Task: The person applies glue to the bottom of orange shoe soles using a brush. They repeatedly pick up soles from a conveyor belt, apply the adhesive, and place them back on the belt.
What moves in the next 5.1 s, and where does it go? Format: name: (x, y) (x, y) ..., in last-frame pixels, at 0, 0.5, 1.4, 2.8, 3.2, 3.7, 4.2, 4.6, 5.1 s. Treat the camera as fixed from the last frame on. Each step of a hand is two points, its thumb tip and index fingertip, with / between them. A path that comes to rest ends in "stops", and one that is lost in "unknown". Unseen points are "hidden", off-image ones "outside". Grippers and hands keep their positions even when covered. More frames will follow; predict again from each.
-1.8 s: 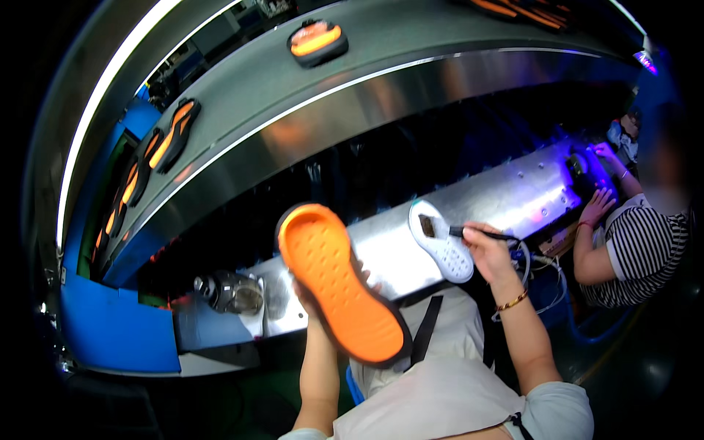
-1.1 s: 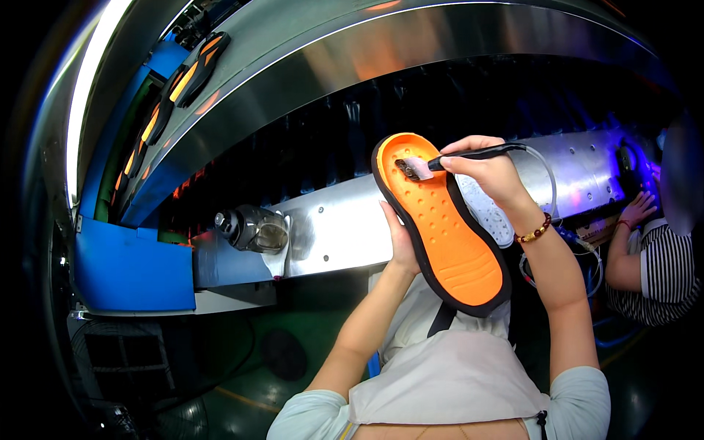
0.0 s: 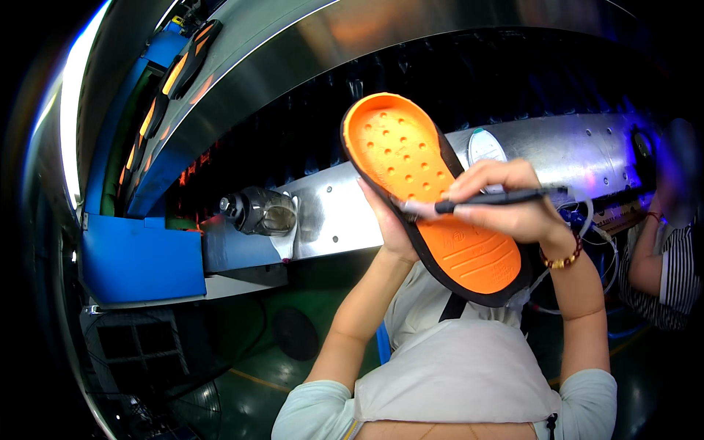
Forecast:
black-handled glue brush: (475, 200) (504, 226) (525, 234) (477, 239) (508, 246) (508, 235) (533, 240) (485, 162) (474, 249)
orange shoe sole with black rim: (433, 200) (394, 177) (368, 147) (399, 90) (472, 169) (460, 216) (429, 206) (432, 189) (407, 181)
left hand: (354, 185)/(403, 150) (311, 177)/(354, 130) (254, 150)/(305, 91) (318, 159)/(346, 131) (403, 149)/(440, 146) (417, 189)/(441, 194) (343, 180)/(384, 175) (389, 158)/(448, 152) (355, 170)/(403, 146)
right hand: (464, 214)/(458, 199) (493, 246)/(485, 231) (523, 255)/(515, 239) (472, 256)/(465, 243) (495, 263)/(485, 256) (501, 248)/(492, 245) (528, 257)/(520, 246) (477, 167)/(472, 157) (462, 247)/(458, 241)

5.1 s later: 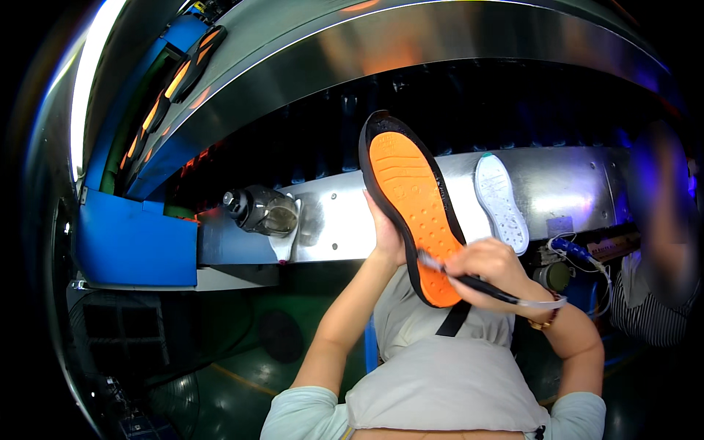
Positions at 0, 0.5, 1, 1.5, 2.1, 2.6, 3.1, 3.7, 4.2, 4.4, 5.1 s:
black-handled glue brush: (471, 282) (483, 250) (488, 253) (513, 242) (485, 261) (516, 279) (522, 280) (540, 278) (528, 251) (508, 218) (588, 207)
orange shoe sole with black rim: (414, 209) (437, 215) (392, 187) (381, 185) (440, 147) (473, 226) (460, 259) (436, 261) (443, 239) (449, 229) (456, 190)
left hand: (364, 193)/(413, 174) (368, 193)/(430, 165) (329, 192)/(397, 140) (299, 188)/(374, 123) (357, 207)/(400, 173) (427, 205)/(451, 216) (434, 224)/(444, 242) (381, 225)/(395, 236) (387, 216)/(406, 227) (396, 219)/(420, 226) (371, 180)/(403, 177)
right hand: (459, 278)/(456, 272) (470, 258)/(461, 245) (478, 265)/(472, 254) (506, 259)/(504, 241) (486, 275)/(482, 259) (508, 297)/(500, 290) (521, 291)/(510, 288) (532, 289)/(523, 285) (528, 268)/(517, 243) (505, 221)/(499, 212) (600, 220)/(596, 209)

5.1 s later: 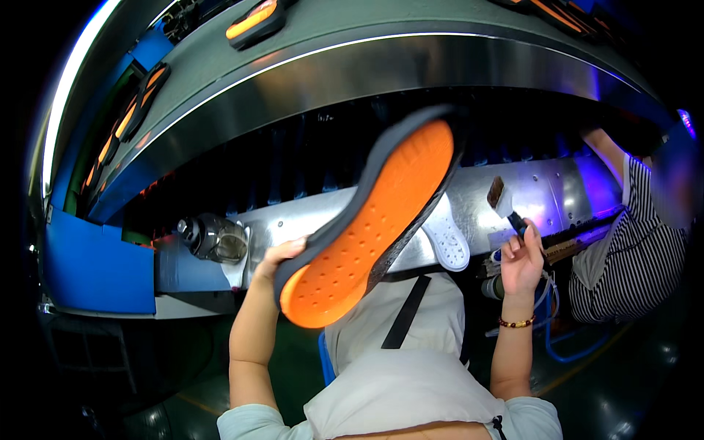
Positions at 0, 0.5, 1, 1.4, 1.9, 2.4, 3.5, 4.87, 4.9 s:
black-handled glue brush: (515, 220) (498, 239) (499, 250) (488, 248) (500, 235) (447, 211) (425, 266) (462, 258) (452, 253)
orange shoe sole with black rim: (374, 218) outside outside outside outside hidden hidden hidden hidden
orange shoe sole with black rim: hidden outside outside outside (426, 113) (380, 231) (384, 247) (324, 193) (325, 186)
left hand: (302, 213)/(331, 209) outside (523, 20)/(510, 1) (538, 13)/(522, 8) (350, 184)/(409, 155) (326, 207)/(375, 191) (315, 222)/(355, 188) (231, 185)/(271, 137) (227, 180)/(269, 132)
right hand: (528, 231)/(523, 221) (511, 245)/(509, 237) (494, 255)/(497, 242) (486, 252)/(487, 243) (501, 235)/(501, 228) (450, 213)/(446, 201) (410, 277)/(402, 269) (463, 272)/(457, 258) (463, 262)/(459, 247)

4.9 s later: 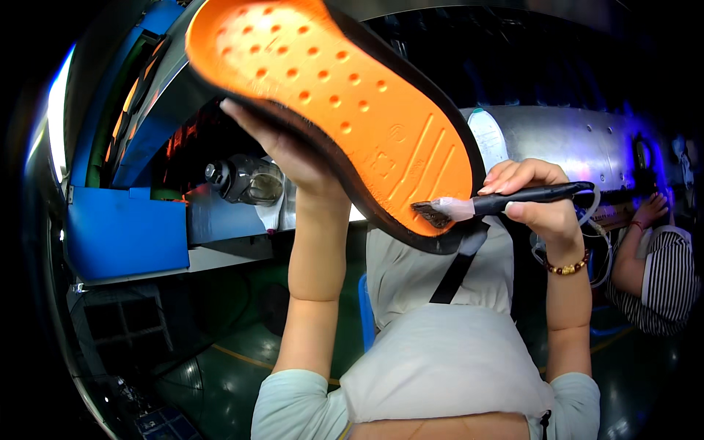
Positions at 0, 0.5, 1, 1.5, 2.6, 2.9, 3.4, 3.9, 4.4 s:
black-handled glue brush: (497, 201) (466, 214) (474, 185) (485, 251) (525, 227) (525, 214) (483, 150) (468, 241) (472, 216)
orange shoe sole with black rim: (343, 115) (359, 90) (388, 74) (409, 90) (441, 198) (431, 184) (436, 160) (404, 158) (418, 160)
left hand: (229, 122)/(271, 61) (303, 180)/(339, 129) (310, 148)/(347, 110) (312, 131)/(354, 105) (374, 186)/(402, 192) (357, 175)/(386, 182) (380, 143)/(440, 134) (347, 151)/(404, 134) (350, 152)/(405, 121)
right hand: (509, 213)/(505, 194) (470, 232)/(469, 214) (480, 199)/(476, 180) (473, 274)/(464, 261) (515, 237)/(507, 232) (517, 225)/(508, 215) (474, 154)/(470, 145) (454, 237)/(450, 229) (462, 230)/(449, 216)

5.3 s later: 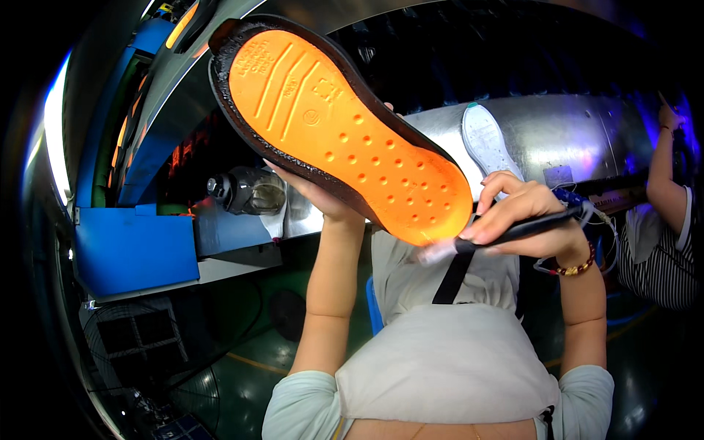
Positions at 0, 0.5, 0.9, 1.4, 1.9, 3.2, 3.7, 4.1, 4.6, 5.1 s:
black-handled glue brush: (497, 234) (488, 203) (488, 247) (500, 243) (507, 222) (506, 181) (563, 187) (561, 194) (562, 185) (528, 164)
orange shoe sole with black rim: (343, 134) (367, 116) (433, 121) (461, 204) (443, 214) (439, 164) outside outside outside outside
left hand: (269, 161)/(335, 93) (266, 144)/(321, 87) (351, 172)/(402, 152) (417, 177)/(441, 195) (390, 185)/(413, 206) (384, 170)/(416, 166) unknown
right hand: (488, 251)/(481, 241) (495, 215)/(490, 199) (494, 264)/(485, 251) (499, 259)/(486, 256) (508, 236)/(497, 229) (498, 185)/(495, 172) (577, 195)/(574, 184) (571, 197)/(568, 190) (569, 189)/(568, 181) (535, 168)/(529, 160)

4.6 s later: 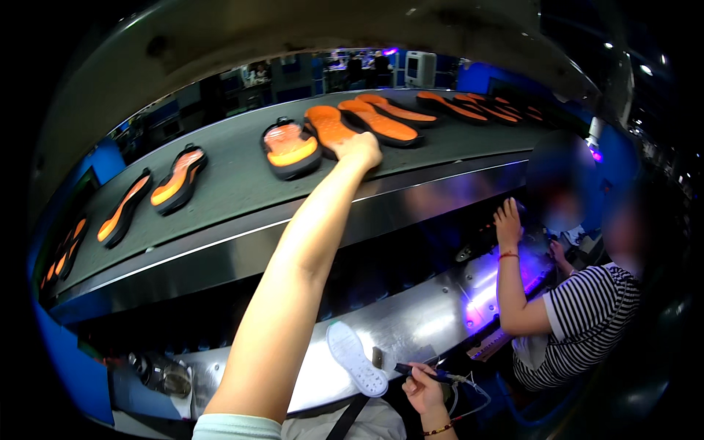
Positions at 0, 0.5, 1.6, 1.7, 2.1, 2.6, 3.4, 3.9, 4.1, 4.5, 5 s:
black-handled glue brush: (407, 370) (377, 362) (407, 359) (401, 358) (353, 361) (300, 354) (314, 377) (334, 409) (334, 394) (356, 412) (341, 387)
orange shoe sole with black rim: (333, 131) (371, 126) (340, 315) (317, 386) (282, 377) (311, 383) (295, 385) (264, 371) (262, 366) (250, 362) (240, 357)
left hand: (371, 153)/(364, 144) (376, 150)/(386, 137) (276, 345)/(321, 327) (284, 354)/(350, 358) (234, 360)/(269, 344) (263, 365)/(300, 349) (234, 367)/(269, 342) (207, 360)/(240, 330) (201, 356)/(235, 325) (188, 350)/(221, 318) (173, 321)/(212, 303)
right hand: (415, 369)/(412, 365) (382, 364)/(378, 358) (403, 357)/(404, 353) (400, 357)/(401, 353) (356, 361)/(353, 353) (292, 359)/(291, 352) (306, 386)/(301, 377) (327, 420)/(317, 413) (333, 402)/(326, 395) (354, 421)/(341, 415) (352, 389)/(344, 378)

